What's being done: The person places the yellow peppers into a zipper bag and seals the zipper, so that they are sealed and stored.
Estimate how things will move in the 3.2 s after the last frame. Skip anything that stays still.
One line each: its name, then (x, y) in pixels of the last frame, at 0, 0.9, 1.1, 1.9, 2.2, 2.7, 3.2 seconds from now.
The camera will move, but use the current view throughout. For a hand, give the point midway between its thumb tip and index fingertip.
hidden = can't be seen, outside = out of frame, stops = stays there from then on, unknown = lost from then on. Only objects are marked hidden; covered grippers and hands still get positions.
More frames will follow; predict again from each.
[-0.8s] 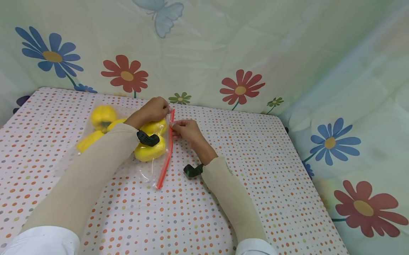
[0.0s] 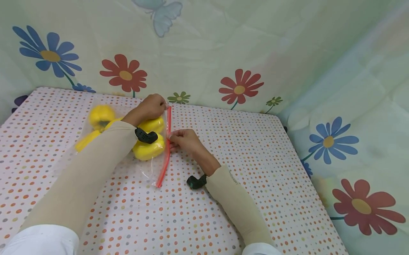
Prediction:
clear zipper bag of yellow peppers: (125, 141) (126, 139) (127, 139) (131, 140) (131, 140) (132, 141) (148, 142)
left hand: (176, 109) (174, 104) (174, 104) (173, 103) (175, 104) (173, 104) (150, 111)
right hand: (178, 137) (177, 155) (176, 160) (181, 176) (180, 158) (181, 132) (195, 135)

